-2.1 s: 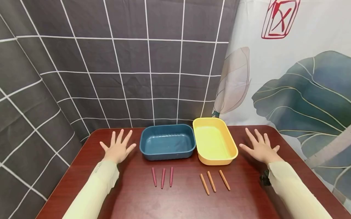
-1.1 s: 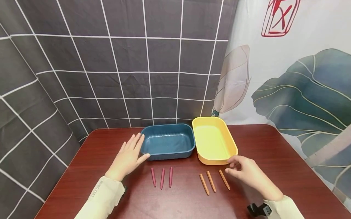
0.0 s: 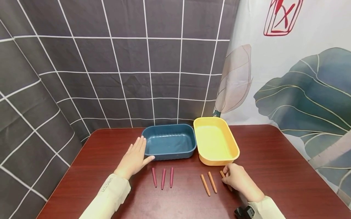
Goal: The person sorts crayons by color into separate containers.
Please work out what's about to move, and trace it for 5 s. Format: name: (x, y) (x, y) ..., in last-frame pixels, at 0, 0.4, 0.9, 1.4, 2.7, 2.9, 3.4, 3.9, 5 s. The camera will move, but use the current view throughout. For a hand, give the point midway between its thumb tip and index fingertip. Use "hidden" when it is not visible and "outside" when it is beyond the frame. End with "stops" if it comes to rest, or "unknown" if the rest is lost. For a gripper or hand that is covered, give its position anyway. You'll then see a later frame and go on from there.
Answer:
orange crayon: (226, 180) (224, 176) (221, 170) (216, 152) (202, 149) stops
right hand: (227, 179) (227, 178) (222, 170) (216, 148) (203, 148) (203, 147) (207, 141) (212, 150) (214, 181)

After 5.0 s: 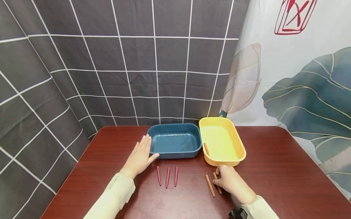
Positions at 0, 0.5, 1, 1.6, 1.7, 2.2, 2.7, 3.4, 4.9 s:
orange crayon: (218, 183) (218, 178) (216, 168) (216, 150) stops
right hand: (220, 182) (220, 180) (216, 165) (217, 144) (216, 143) (216, 145) (216, 149) (218, 142) (211, 184)

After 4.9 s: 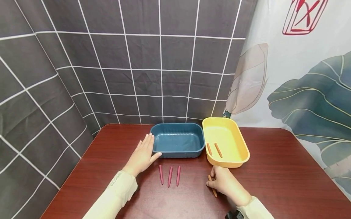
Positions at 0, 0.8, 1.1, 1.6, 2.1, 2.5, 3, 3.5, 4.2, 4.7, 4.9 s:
orange crayon: (213, 186) (212, 179) (212, 176) (213, 170) (218, 158) (221, 150) (223, 149) (225, 150) stops
right hand: (213, 185) (214, 181) (213, 177) (213, 166) (219, 153) (223, 144) (224, 143) (226, 145) (228, 148) stops

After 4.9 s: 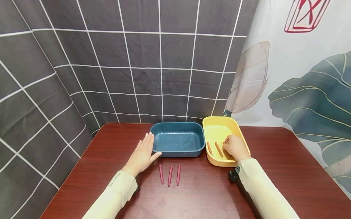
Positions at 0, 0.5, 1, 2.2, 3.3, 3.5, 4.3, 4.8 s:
dark pink crayon: (178, 175) (178, 175) (178, 175) (178, 175) (181, 176) (181, 175) (182, 171) (181, 165)
right hand: (228, 146) (227, 137) (218, 140) (186, 166) (184, 172) (184, 172) (180, 167) (180, 158)

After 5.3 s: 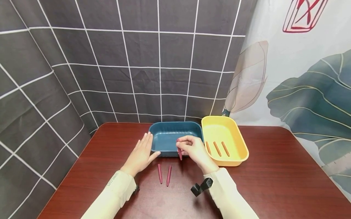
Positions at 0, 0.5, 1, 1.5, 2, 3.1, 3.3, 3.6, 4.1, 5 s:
dark pink crayon: (179, 150) (176, 141) (171, 138) (167, 143) stops
right hand: (179, 144) (176, 135) (172, 132) (168, 137) (169, 137) (171, 154) (171, 160) (172, 167) (172, 173) (172, 171)

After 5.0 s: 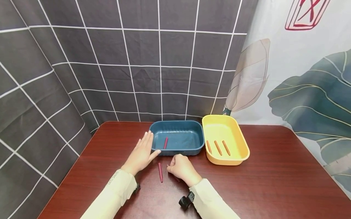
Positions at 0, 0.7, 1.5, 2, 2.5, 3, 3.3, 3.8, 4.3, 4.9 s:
dark pink crayon: (172, 172) (172, 168) (175, 152) (175, 140) (176, 141) stops
right hand: (172, 170) (170, 163) (174, 146) (175, 134) (177, 137) (179, 137) (180, 137) (178, 143) (169, 160) (164, 170)

